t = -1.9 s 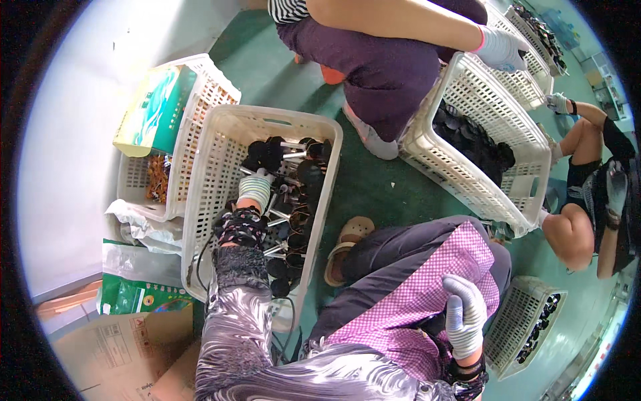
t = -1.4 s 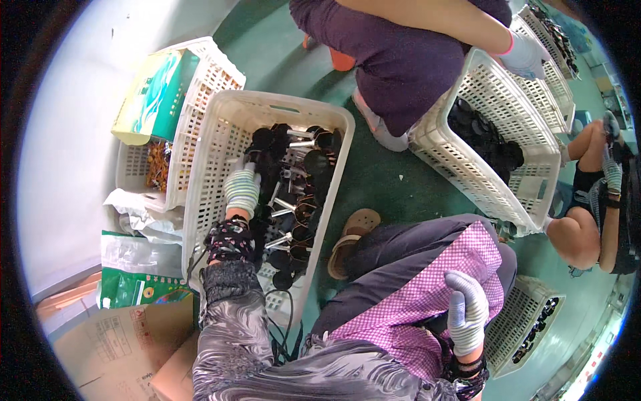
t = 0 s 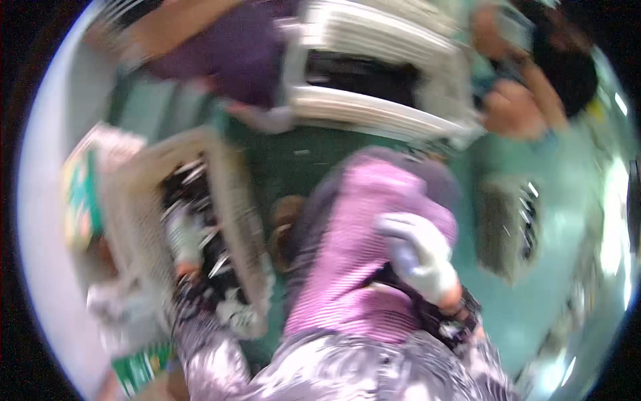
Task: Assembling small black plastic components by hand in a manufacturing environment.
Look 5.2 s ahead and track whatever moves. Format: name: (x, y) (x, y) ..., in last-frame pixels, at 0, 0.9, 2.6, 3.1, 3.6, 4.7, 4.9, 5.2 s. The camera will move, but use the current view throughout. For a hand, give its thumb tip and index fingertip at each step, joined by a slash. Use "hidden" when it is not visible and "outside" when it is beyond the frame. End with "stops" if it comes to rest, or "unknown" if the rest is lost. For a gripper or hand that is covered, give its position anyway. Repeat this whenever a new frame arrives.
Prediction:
metal spring clip: hidden hidden (468, 218) (429, 235) (442, 294) (408, 274) (400, 270) (465, 259)
stack of black discs: hidden hidden (389, 249) (395, 248) (401, 247) (423, 267) (413, 264) (487, 237)
left hand: (200, 218)/(198, 207) (364, 281)/(378, 265) (394, 255)/(404, 250) (411, 267)/(419, 226) (372, 213)/(421, 218) (423, 251)/(427, 252) (427, 255)/(427, 251) (435, 253)/(438, 225)
right hand: (396, 243)/(388, 227) (422, 185)/(422, 178) (452, 234)/(451, 225) (412, 262)/(411, 257) (458, 318)/(429, 308) (424, 275)/(400, 311) (417, 278)/(390, 297) (472, 260)/(441, 250)

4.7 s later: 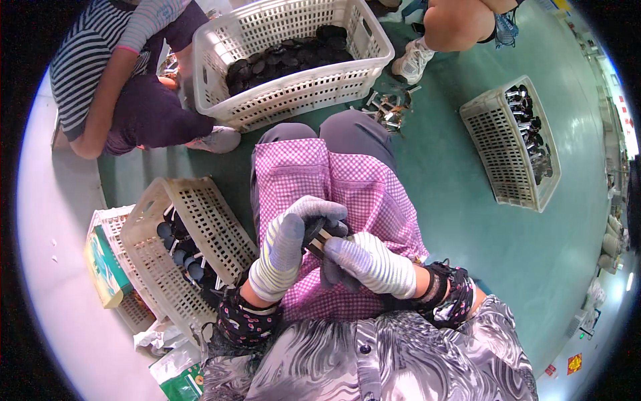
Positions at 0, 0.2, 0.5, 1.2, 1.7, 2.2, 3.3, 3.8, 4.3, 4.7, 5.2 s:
metal spring clip: (322, 241) (317, 239) (386, 202) (188, 248) (199, 237) hidden hidden hidden hidden hidden hidden
stack of black discs: (319, 230) (319, 229) (400, 165) (190, 229) (210, 234) hidden hidden hidden hidden hidden hidden
metal spring clip: hidden hidden hidden hidden hidden hidden (365, 157) (402, 154) (415, 170) (399, 171) (392, 173)
stack of black discs: hidden hidden hidden hidden hidden hidden hidden hidden (289, 198) (263, 214) (264, 203)
left hand: (285, 214)/(339, 210) (302, 217)/(334, 210) (335, 210)/(336, 176) (190, 246)/(178, 235) (205, 249)/(203, 231) (187, 259)/(184, 245) (319, 251)/(326, 239) (319, 234)/(325, 225) (281, 196)/(286, 178) (251, 217)/(261, 193) (229, 198)/(261, 163)
right hand: (333, 238)/(339, 283) (329, 244)/(327, 269) (390, 202)/(358, 202) (321, 217)/(309, 184) (314, 219)/(306, 195) (400, 101)/(389, 94) (373, 166)/(372, 162) (406, 148)/(405, 148) (422, 141)/(431, 135) (404, 154)/(405, 135) (400, 177)/(385, 151)

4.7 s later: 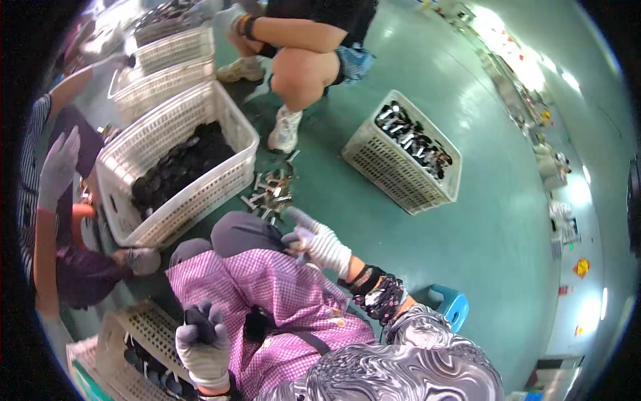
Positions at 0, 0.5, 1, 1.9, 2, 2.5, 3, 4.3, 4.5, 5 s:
metal spring clip: (301, 244) (286, 256) (245, 330) (236, 339) (238, 335) (242, 339) (250, 323) (188, 386) (185, 389) (172, 378)
stack of black discs: (200, 324) (196, 316) (197, 314) (207, 326) (212, 326) (221, 327) (246, 296) (183, 374) (180, 377) (165, 368)
left hand: (192, 329)/(191, 307) (168, 320)/(181, 284) (159, 310)/(182, 278) (165, 321)/(218, 293) (169, 321)/(224, 296) (199, 322)/(226, 300) (259, 326)/(245, 300) outside (199, 399)/(192, 397) (175, 384)/(170, 383)
right hand: (298, 229)/(295, 209) (292, 258)/(274, 238) (280, 339)/(268, 345) (233, 323)/(263, 360) (230, 324)/(261, 359) (234, 328)/(261, 356) (239, 339)/(219, 322) (228, 331)/(210, 320) stops

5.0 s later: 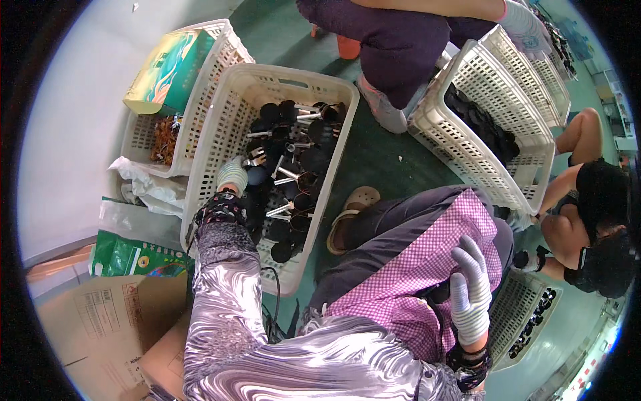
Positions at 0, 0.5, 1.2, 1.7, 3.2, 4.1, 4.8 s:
metal spring clip: hidden hidden hidden hidden (454, 257) (492, 263) (484, 297)
stack of black discs: hidden hidden hidden (453, 284) (445, 290) (436, 267) (471, 248)
left hand: (247, 166)/(242, 158) (246, 170)/(240, 163) (249, 159)/(235, 154) (423, 282)/(441, 277) (454, 302)/(447, 278) (437, 287)/(446, 269) (487, 216)/(496, 224)
right hand: (456, 275)/(459, 252) (451, 272)/(453, 249) (480, 267)/(483, 244) (518, 265)/(519, 250) (430, 241)/(432, 238) (485, 268)/(488, 264) (491, 324)/(472, 314)

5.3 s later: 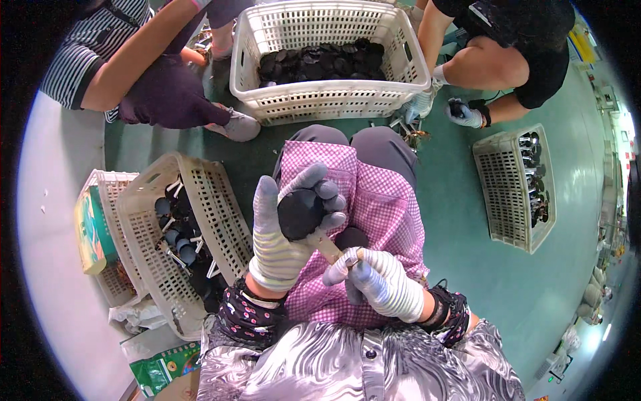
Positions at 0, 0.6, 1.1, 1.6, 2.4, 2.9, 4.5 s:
metal spring clip: (334, 253) (329, 247) (374, 227) (261, 266) (207, 282) (198, 292) hidden
stack of black discs: (301, 214) (322, 234) (369, 192) (266, 208) hidden hidden hidden
left hand: (259, 178)/(323, 170) (284, 203)/(349, 213) (326, 189)/(346, 172) (262, 209)/(246, 187) (211, 288)/(206, 290) (200, 278)/(196, 282) (327, 219)/(323, 204)
right hand: (356, 262)/(334, 276) (341, 245)/(337, 280) (389, 223)/(364, 227) (340, 230)/(329, 188) (330, 216)/(318, 190) (346, 208)/(331, 185) (386, 180)/(383, 174)

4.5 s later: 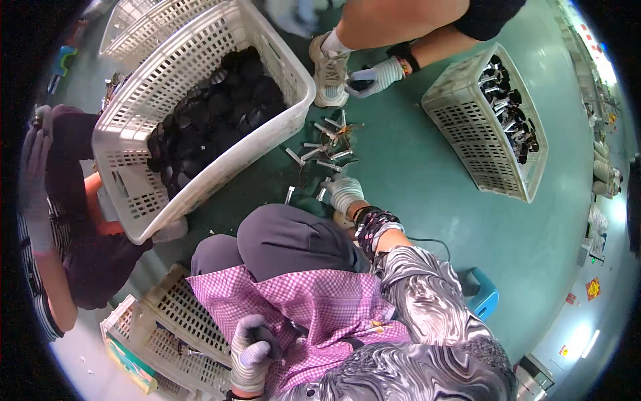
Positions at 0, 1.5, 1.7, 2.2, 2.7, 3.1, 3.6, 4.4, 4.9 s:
metal spring clip: (324, 190) (330, 198) (332, 204) (394, 209) (303, 366) (310, 386) (304, 390) (295, 398) (287, 389)
stack of black discs: (265, 343) (278, 357) (275, 374) (266, 378) hidden hidden hidden (247, 357) (249, 362)
left hand: (263, 341)/(258, 316) (275, 351)/(276, 339) (270, 373)/(283, 356) (266, 379)/(272, 361) (263, 345)/(273, 330) (242, 337)/(254, 344) (249, 340)/(257, 314) (209, 354)/(242, 325) (210, 364)/(247, 329)
right hand: (334, 193)/(329, 186) (338, 202)/(338, 200) (340, 199)/(343, 194) (425, 183)/(419, 193) (276, 353)/(297, 360) (286, 395)/(289, 386) (273, 374)/(274, 366) outside/(296, 391) outside/(294, 388)

